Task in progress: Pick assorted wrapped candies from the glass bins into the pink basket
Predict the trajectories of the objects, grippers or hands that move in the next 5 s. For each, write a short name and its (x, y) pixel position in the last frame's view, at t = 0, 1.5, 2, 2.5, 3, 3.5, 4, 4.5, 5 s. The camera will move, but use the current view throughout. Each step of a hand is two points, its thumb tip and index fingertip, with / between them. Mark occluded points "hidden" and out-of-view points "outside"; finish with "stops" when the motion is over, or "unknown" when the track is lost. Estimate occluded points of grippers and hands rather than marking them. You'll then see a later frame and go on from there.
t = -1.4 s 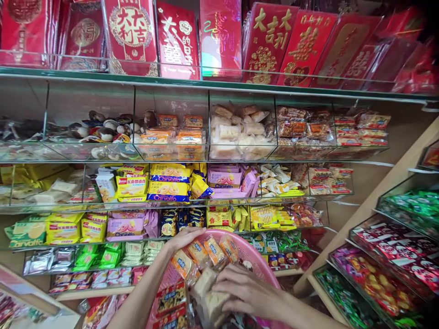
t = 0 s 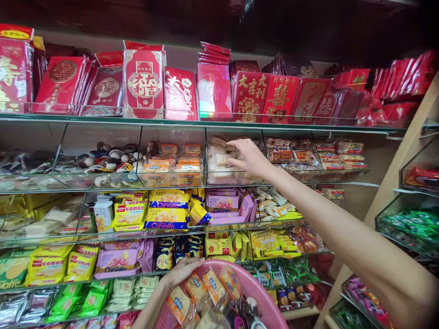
pink plastic basket: (218, 309) (217, 317) (218, 323) outside outside outside outside (219, 319) (217, 325)
clear-wrapped cream-colored candy: hidden (224, 158) (226, 163) (229, 166) (214, 237) (200, 325) outside (199, 328) (199, 328)
right hand: (227, 160)/(225, 147) (229, 164)/(227, 155) (232, 169)/(228, 159) (235, 171)/(228, 160) (223, 246)/(215, 230) outside/(201, 314) outside/(194, 314) (224, 173)/(217, 159) (224, 169)/(217, 150)

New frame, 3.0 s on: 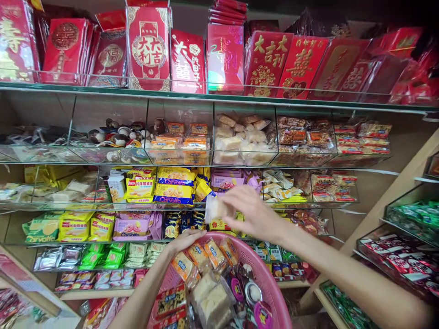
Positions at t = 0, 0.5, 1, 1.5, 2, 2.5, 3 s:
pink plastic basket: (219, 291) (221, 292) (219, 286) (218, 278) (216, 282) (220, 293) (223, 293)
clear-wrapped cream-colored candy: (217, 209) (201, 280) stops
clear-wrapped cream-colored candy: hidden hidden hidden hidden (230, 142) (230, 190) (221, 293)
right hand: (225, 217)/(218, 203) (212, 287)/(203, 272) (207, 289)/(197, 271) (230, 151)/(223, 136) (230, 148)/(224, 128) (232, 199)/(222, 172) (230, 310)/(205, 273)

